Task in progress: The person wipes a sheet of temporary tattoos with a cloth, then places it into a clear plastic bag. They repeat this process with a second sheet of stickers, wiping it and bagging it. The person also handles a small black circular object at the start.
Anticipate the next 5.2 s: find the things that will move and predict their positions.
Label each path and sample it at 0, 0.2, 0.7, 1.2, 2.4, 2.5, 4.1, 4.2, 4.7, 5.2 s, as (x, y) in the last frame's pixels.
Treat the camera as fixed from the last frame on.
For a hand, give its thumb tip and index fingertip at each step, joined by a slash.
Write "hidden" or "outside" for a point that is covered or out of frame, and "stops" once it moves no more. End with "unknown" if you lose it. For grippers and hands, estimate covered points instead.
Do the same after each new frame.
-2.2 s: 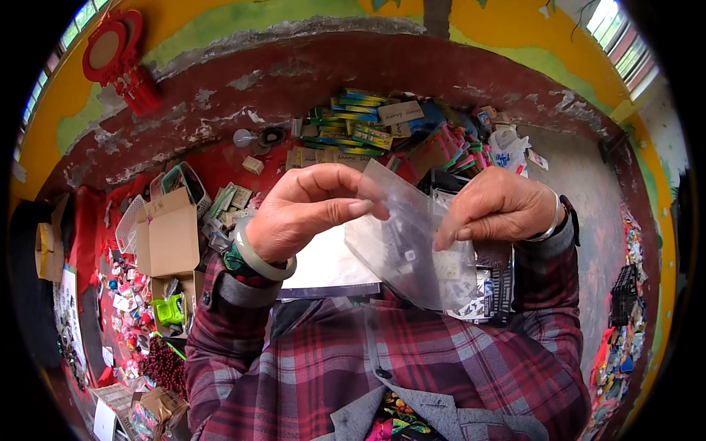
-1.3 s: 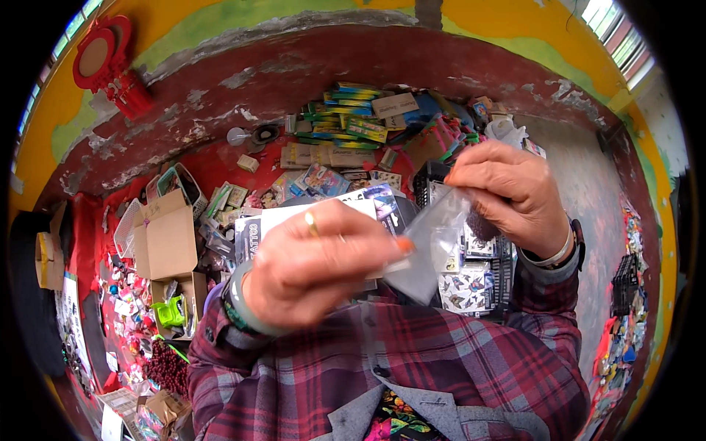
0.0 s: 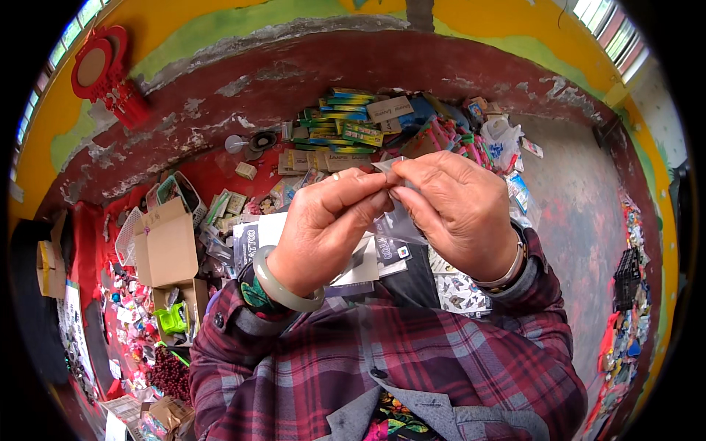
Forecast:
clear plastic bag: (393, 220) (387, 218) (396, 217) (385, 227) (378, 206) (379, 207) (407, 219) (408, 221) (400, 222) (384, 229)
purple-grey cloth: hidden hidden (437, 207) hidden hidden hidden (482, 244) (482, 244) (481, 233) (487, 224)
left hand: (382, 201)/(393, 181) (381, 205)/(391, 186) (359, 197)/(376, 184) (389, 194)/(398, 196) (357, 183)/(367, 180) (359, 187)/(369, 182) (375, 192)/(389, 168) (378, 188)/(389, 175) (342, 182)/(345, 180) (346, 173)/(347, 178)
right hand: (408, 191)/(404, 163) (409, 194)/(401, 172) (429, 161)/(427, 151) (411, 170)/(405, 153) (415, 184)/(419, 167) (413, 183)/(417, 167) (452, 204)/(433, 205) (451, 206)/(435, 209) (454, 193)/(445, 198) (460, 179)/(444, 177)

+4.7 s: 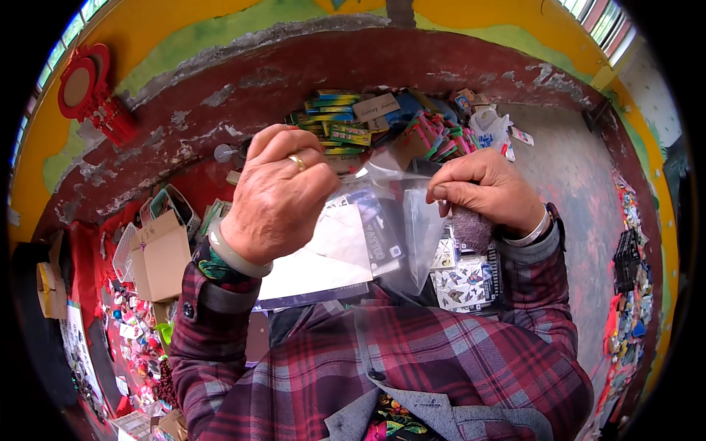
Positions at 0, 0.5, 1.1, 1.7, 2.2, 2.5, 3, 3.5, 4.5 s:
clear plastic bag: (386, 223) (370, 231) (350, 217) (354, 185) (359, 203) (364, 215) (356, 204) (285, 170) (165, 196)
temporary tattoo sheet with white back: (314, 256) (314, 256) (314, 256) (314, 256) (314, 256) (314, 256) (314, 256) (314, 256) (300, 258)
purple-grey cloth: (471, 228) (477, 219) (453, 212) (470, 183) (458, 199) (468, 210) (452, 199) (424, 163) (385, 275)
left hand: (325, 187)/(327, 184) (327, 177)/(330, 183) (341, 157)/(342, 162) (310, 203)/(329, 148) (325, 206)/(347, 161) (298, 174)/(330, 140) (328, 181)/(331, 172) (215, 134)/(236, 125) (121, 169)/(129, 159)
right hand: (441, 190)/(432, 195) (445, 175)/(430, 174) (417, 156)/(414, 155) (445, 117)/(441, 146) (434, 143)/(434, 168) (442, 143)/(445, 175) (418, 125)/(423, 161) (396, 87)/(385, 100) (353, 247)/(353, 242)

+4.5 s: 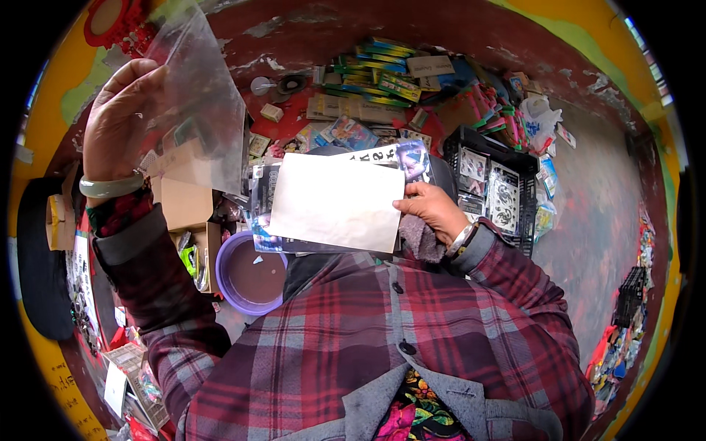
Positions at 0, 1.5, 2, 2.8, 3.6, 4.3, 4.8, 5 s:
clear plastic bag: (196, 110) (364, 158) (376, 163) (360, 154) (352, 149) (365, 136) (380, 134) (372, 136)
temporary tattoo sheet with white back: (336, 202) (521, 78) (526, 74) (536, 105) (512, 111) (498, 125) (490, 136) (478, 151)
purple-grey cloth: (421, 238) (600, 196) (629, 154) (616, 161) (603, 171) (599, 174) (586, 189) (580, 211)
left hand: (147, 77)/(159, 66) (358, 139)/(351, 118) (380, 164)/(384, 124) (347, 146)/(342, 131) (327, 155)/(347, 139) (318, 155)/(337, 143) (355, 157)/(367, 149) (343, 155)/(355, 150)
right hand: (395, 200)/(394, 196) (627, 161)/(625, 145) (637, 114)/(634, 86) (612, 120)/(608, 89) (600, 123)/(589, 106) (598, 128)/(589, 116) (592, 157)/(568, 137) (574, 184)/(560, 155)

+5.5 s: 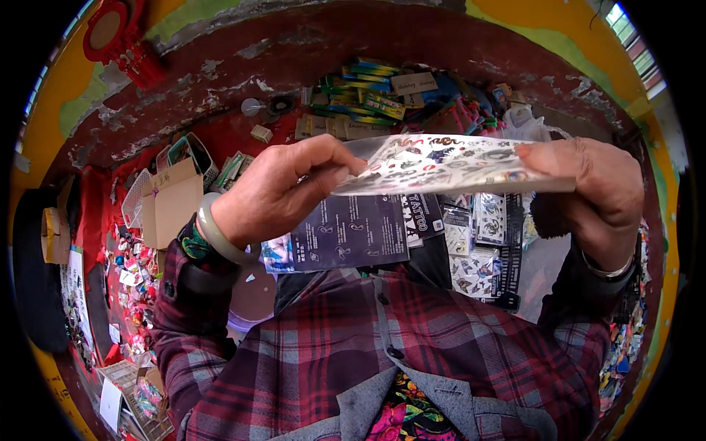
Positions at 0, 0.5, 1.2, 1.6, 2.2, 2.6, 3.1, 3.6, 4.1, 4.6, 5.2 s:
clear plastic bag: (362, 154) (337, 161) (306, 165) (336, 154) (345, 192) (350, 201) (355, 204) (357, 203) (358, 204) (356, 202) (356, 196)
temporary tattoo sheet with white back: (452, 165) (461, 128) (415, 181) (413, 211) stops
purple-grey cloth: (549, 216) (562, 202) (523, 228) (468, 267) (469, 265) (468, 267) (460, 269) (464, 274) (461, 272) (468, 273) (465, 264)
left hand: (338, 178)/(347, 171) (331, 180)/(346, 157) (359, 150)/(394, 108) (338, 182)/(332, 188) (361, 216)/(368, 221) (356, 212)/(369, 215) (369, 220)/(379, 224) (364, 216)/(375, 220) (370, 222)/(381, 226) (367, 223)/(378, 224) (366, 229)/(377, 235)
right hand: (547, 188)/(534, 160) (547, 144)/(534, 119) (498, 184)/(488, 181) (466, 227)/(465, 230) (467, 234)/(464, 235) (464, 235)/(464, 231) (457, 237)/(456, 236) (455, 243)/(450, 238) (452, 244)/(447, 227) (454, 246)/(452, 242) (453, 235)/(446, 220)

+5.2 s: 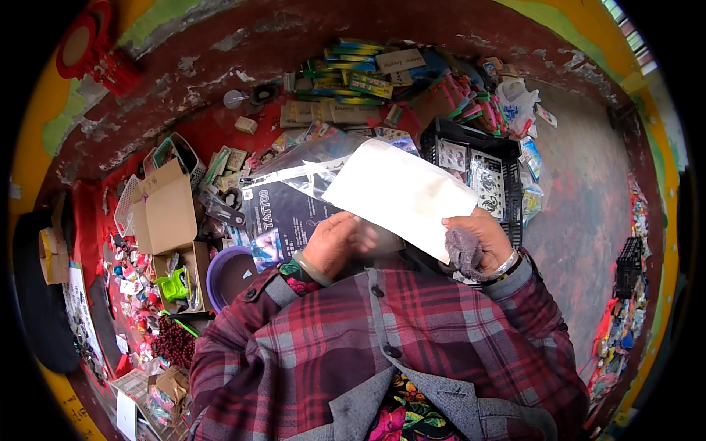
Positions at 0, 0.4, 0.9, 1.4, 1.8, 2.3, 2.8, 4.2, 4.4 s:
clear plastic bag: (342, 185) (364, 129) (359, 182) (361, 191) (382, 192) (382, 197) (384, 197) (372, 161) (364, 180)
temporary tattoo sheet with white back: (402, 196) (409, 152) (381, 202) (370, 199) (385, 206) (388, 204) (388, 204) (373, 166) (364, 184)
purple-grey cloth: (463, 250) (478, 243) (477, 209) (461, 223) (436, 160) (426, 156) (415, 165) (452, 144) (438, 178)
left hand: (356, 219)/(368, 224) (365, 234)/(371, 238) (328, 192)/(342, 191) (322, 191)/(329, 174) (344, 184)/(351, 168) (345, 187)/(354, 184) (347, 187)/(354, 189) (335, 110)/(345, 107) (329, 141)/(337, 140)
right hand: (449, 220)/(440, 204) (472, 220)/(461, 199) (433, 233)/(414, 208) (446, 205)/(436, 177) (383, 171)/(377, 155) (373, 173)/(366, 161) (364, 197)/(360, 190) (424, 102)/(412, 110) (408, 128)/(397, 141)

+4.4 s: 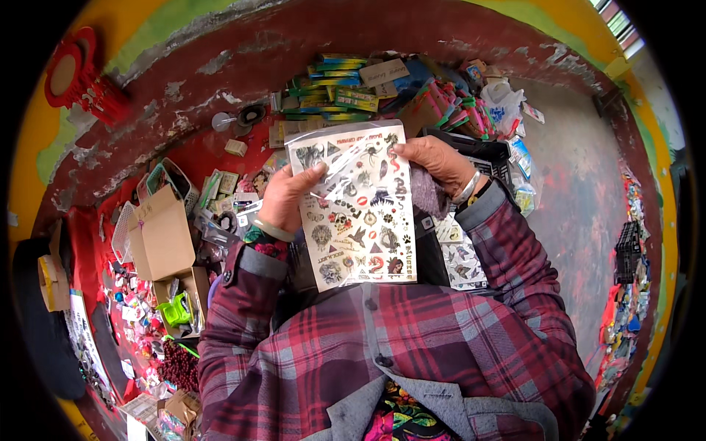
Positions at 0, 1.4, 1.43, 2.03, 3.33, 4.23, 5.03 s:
clear plastic bag: (355, 202) (345, 211) (346, 213) (344, 217) (299, 170) (313, 155) (316, 155)
temporary tattoo sheet with white back: (356, 206) (345, 216) (346, 219) (344, 219) (300, 171) (314, 157) (317, 157)
purple-grey cloth: (428, 194) (422, 221) (422, 224) (430, 216) (443, 219) (393, 214) (391, 218)
left hand: (319, 166)/(326, 164) (305, 191)/(315, 199) (306, 194)/(318, 202) (307, 229)/(319, 224) (256, 175)/(269, 170) (285, 178)/(301, 172) (286, 180)/(305, 170)
right hand: (396, 147)/(386, 161) (391, 195)/(389, 199) (391, 199)/(389, 202) (402, 186)/(396, 195) (406, 168)/(390, 166) (383, 157)/(367, 161) (383, 167)/(377, 142)

